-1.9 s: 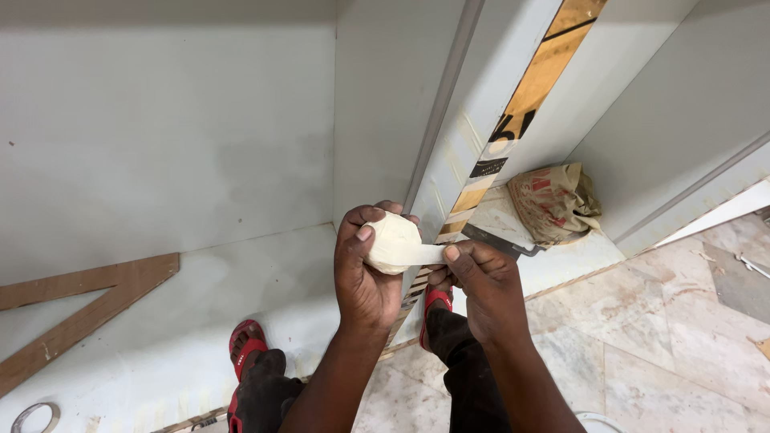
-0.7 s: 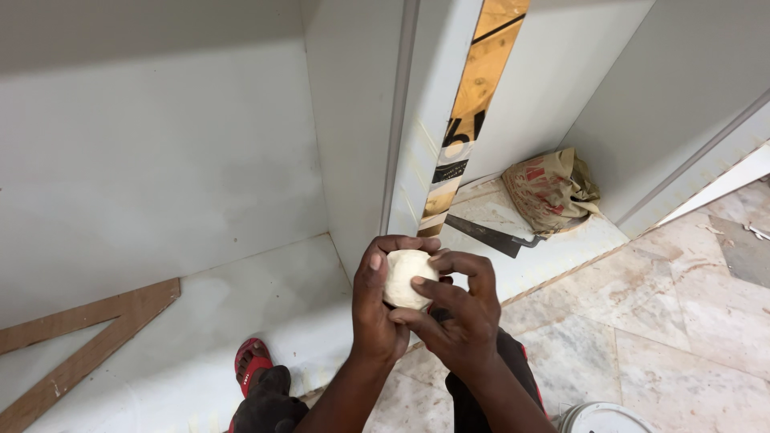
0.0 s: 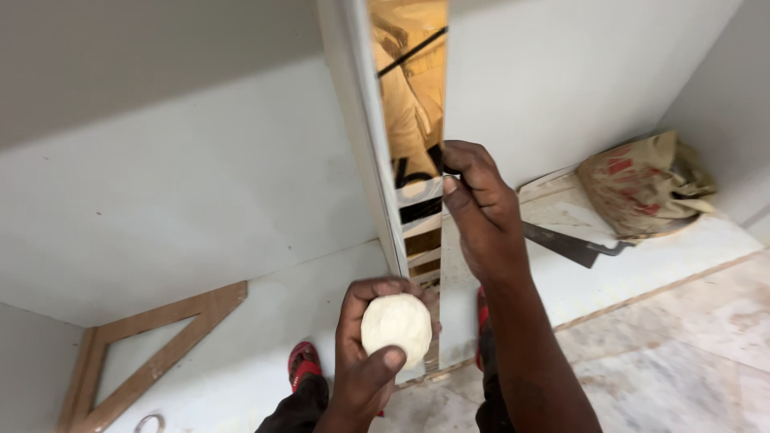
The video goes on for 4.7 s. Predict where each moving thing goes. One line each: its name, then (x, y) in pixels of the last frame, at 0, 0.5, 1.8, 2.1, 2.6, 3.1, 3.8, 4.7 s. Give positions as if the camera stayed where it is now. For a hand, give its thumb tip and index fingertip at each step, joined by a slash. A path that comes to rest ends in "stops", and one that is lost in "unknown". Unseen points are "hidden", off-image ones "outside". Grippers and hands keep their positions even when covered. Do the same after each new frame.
ball of white masking tape: (396, 331) (378, 292) (342, 261) (331, 248) (327, 251) (332, 268) (363, 289) (395, 307)
strip of masking tape: (419, 191) (432, 169) (390, 191) (326, 190) (205, 260) (331, 301) (368, 309) hidden
left hand: (398, 348)/(395, 291) (389, 314)/(357, 262) (356, 266)/(317, 224) (344, 262)/(309, 223) (272, 286)/(319, 233) (313, 273)/(321, 243) (323, 278)/(355, 261) (355, 298)/(393, 282)
right hand: (445, 181)/(433, 157) (417, 184)/(401, 158) (398, 203)/(398, 187) (337, 236)/(333, 188) (300, 311)/(288, 261) (392, 299)/(380, 291) (400, 298)/(401, 294) (396, 336)/(412, 286)

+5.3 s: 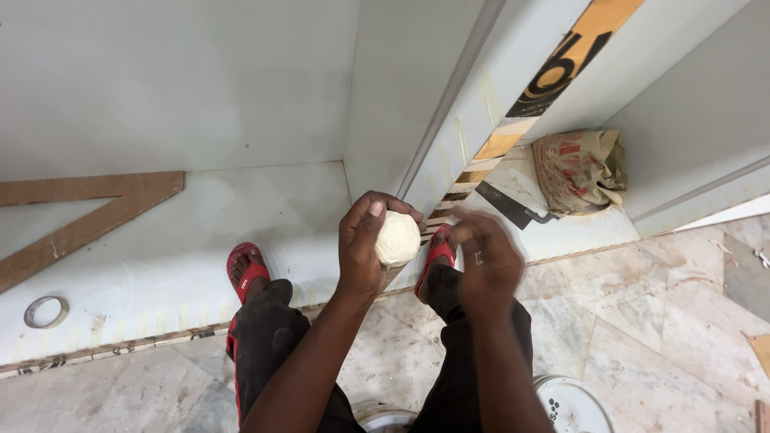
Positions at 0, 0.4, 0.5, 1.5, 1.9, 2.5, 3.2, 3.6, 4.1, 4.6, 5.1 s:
ball of white masking tape: (396, 238) (408, 241) (410, 240) (440, 251) (438, 249) (417, 222) (406, 209) (394, 194) (397, 204) (397, 202) (377, 205)
strip of masking tape: (514, 125) (514, 125) (514, 125) (514, 134) (524, 131) (490, 157) (410, 63) (351, 136) (393, 197) (411, 211) (400, 230)
left hand: (378, 206)/(400, 212) (377, 206)/(413, 204) (376, 206)/(414, 204) (427, 213)/(449, 163) (425, 211)/(447, 163) (390, 181)/(415, 168) (368, 181)/(394, 172) (365, 183)/(379, 158) (334, 180)/(393, 170) (372, 181)/(387, 172) (344, 184)/(359, 176)
right hand: (458, 228)/(458, 212) (523, 122)/(523, 98) (522, 124)/(528, 101) (545, 127)/(538, 130) (529, 135)/(543, 106) (492, 183)/(493, 176) (354, 160)/(385, 72) (433, 202)/(399, 150) (474, 243)/(435, 207) (465, 238)/(445, 221) (452, 230)/(442, 238)

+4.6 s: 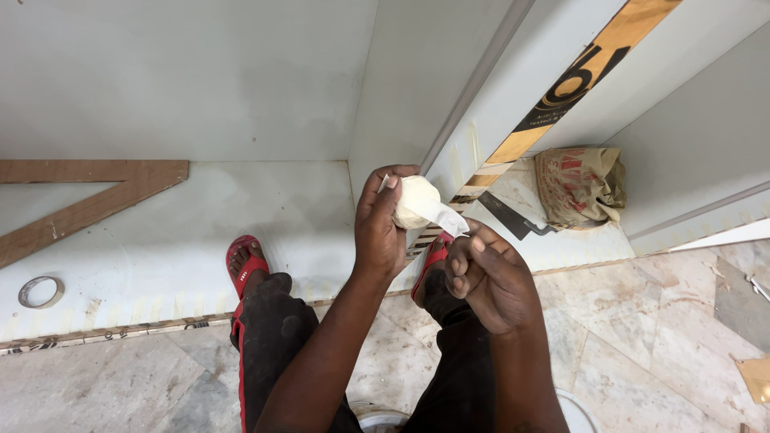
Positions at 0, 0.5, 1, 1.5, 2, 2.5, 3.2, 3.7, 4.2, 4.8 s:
ball of white masking tape: (414, 202) (397, 204) (427, 220) (436, 232) (458, 234) (437, 243) (421, 222) (418, 220) (419, 220) (442, 234)
strip of masking tape: (433, 210) (420, 228) hidden hidden hidden hidden hidden hidden hidden hidden
strip of masking tape: (492, 168) (492, 168) (492, 168) (492, 168) (492, 168) (492, 168) (492, 168) (492, 168) (492, 168) (487, 185)
left hand: (391, 180)/(406, 173) (367, 180)/(381, 174) (407, 190)/(417, 183) (414, 198)/(425, 180) (414, 202)/(419, 187) (423, 210)/(449, 215) (410, 188)/(429, 193) (402, 182)/(426, 189) (402, 182)/(425, 189) (459, 228)/(472, 182)
right hand: (480, 241)/(460, 224) (464, 233)/(454, 242) (451, 236)/(450, 243) (477, 260)/(466, 219) (453, 263)/(490, 231) (442, 267)/(464, 246) (484, 117)/(499, 109) (473, 151)/(474, 136) (531, 180)/(550, 154) (471, 203)/(483, 192)

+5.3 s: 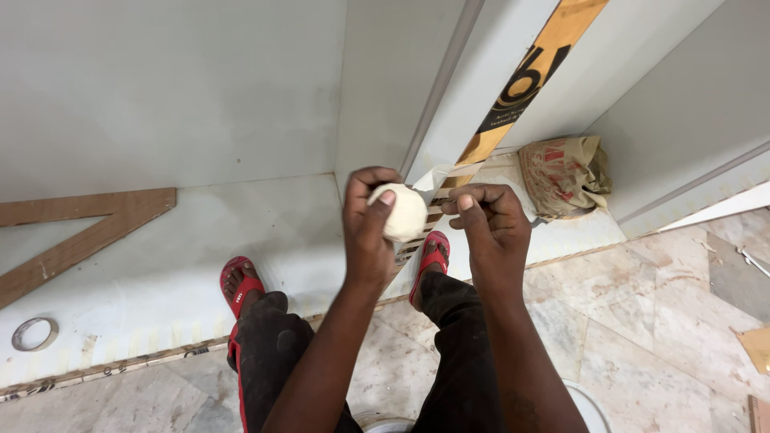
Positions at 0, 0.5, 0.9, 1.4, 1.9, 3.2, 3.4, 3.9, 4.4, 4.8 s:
ball of white masking tape: (398, 213) (388, 167) (420, 176) (421, 193) (446, 214) (499, 271) (448, 278) (422, 252) (404, 189) (404, 172)
strip of masking tape: (440, 174) (435, 178) (454, 174) (463, 181) (481, 182) hidden hidden hidden hidden hidden
left hand: (390, 195)/(389, 176) (374, 163)/(372, 148) (459, 217)/(415, 152) (430, 204)/(407, 164) (459, 233)/(427, 196) (444, 244)/(453, 232) (431, 252)/(453, 234) (417, 222)/(427, 224) (420, 176)/(421, 158) (423, 166)/(420, 164)
right hand: (466, 198)/(464, 195) (425, 226)/(438, 186) (442, 223)/(440, 191) (453, 235)/(458, 211) (445, 242)/(487, 193) (536, 280)/(505, 232) (460, 264)/(451, 247) (410, 285)/(444, 227) (432, 283)/(440, 260) (427, 284)/(429, 270)

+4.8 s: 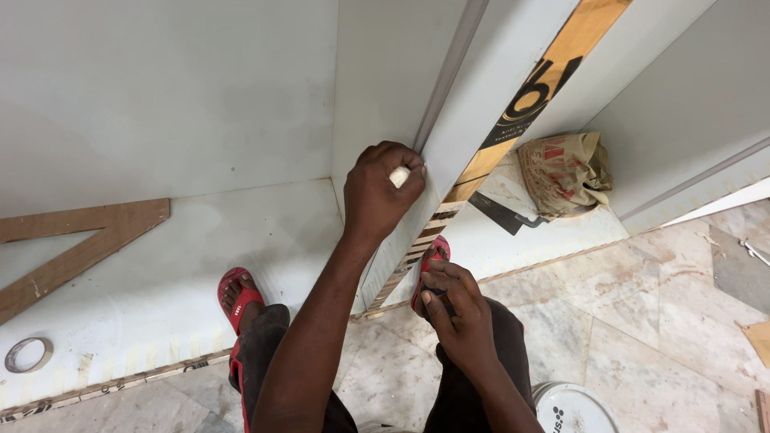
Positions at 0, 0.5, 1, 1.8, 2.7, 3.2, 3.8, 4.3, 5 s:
ball of white masking tape: (398, 178) (395, 221) (418, 271) (438, 269) (452, 285) (455, 279) (512, 291) (486, 287) (472, 278)
strip of masking tape: (448, 206) (432, 203) (444, 214) (519, 192) (506, 249) (498, 289) (538, 320) (520, 323) (498, 302)
left hand: (418, 172)/(415, 170) (414, 221)/(408, 214) (434, 265)/(430, 261) (448, 276)/(443, 232) (481, 320)/(457, 229) (471, 284)/(472, 255) (508, 290)/(511, 270) (494, 299)/(474, 271) (476, 262)/(476, 252)
right hand: (426, 295)/(428, 279) (453, 254)/(448, 241) (437, 226)/(439, 229) (522, 212)/(525, 204) (499, 306)/(475, 274) (489, 311)/(472, 276) (529, 307)/(503, 286) (496, 322)/(475, 306) (503, 304)/(501, 300)

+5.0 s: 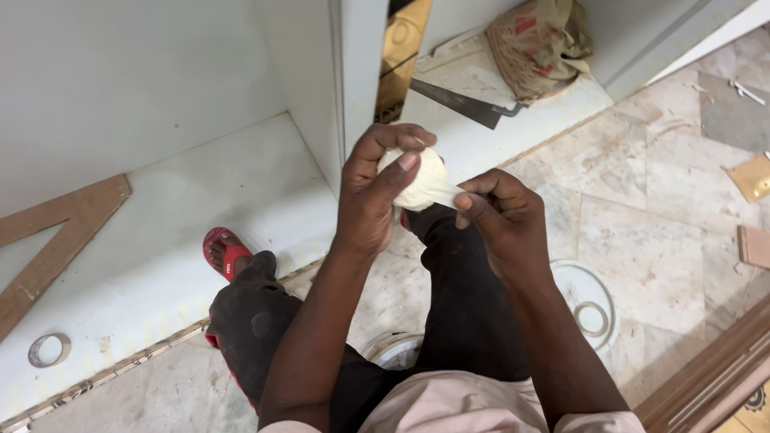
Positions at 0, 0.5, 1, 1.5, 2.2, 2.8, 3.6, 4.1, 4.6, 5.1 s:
ball of white masking tape: (413, 177) (424, 191) (436, 204) (453, 217) (383, 198) (364, 180) (362, 180) (357, 188) (331, 181) (304, 159)
strip of masking tape: (443, 195) (459, 206) hidden hidden hidden hidden hidden hidden hidden hidden
left hand: (412, 158)/(413, 147) (405, 155)/(424, 152) (413, 159)/(450, 142) (426, 185)/(450, 187) (344, 161)/(386, 171) (319, 145)/(359, 146) (318, 146)/(359, 146) (311, 154)/(352, 155) (278, 150)/(326, 146) (260, 142)/(288, 125)
right hand: (459, 197)/(459, 194) (449, 209)/(466, 184) (433, 232)/(461, 176) (440, 234)/(457, 186) (431, 109)/(413, 98) (391, 120)/(375, 91) (394, 128)/(374, 96) (397, 122)/(391, 111) (413, 131)/(408, 128) (398, 149)/(401, 143)

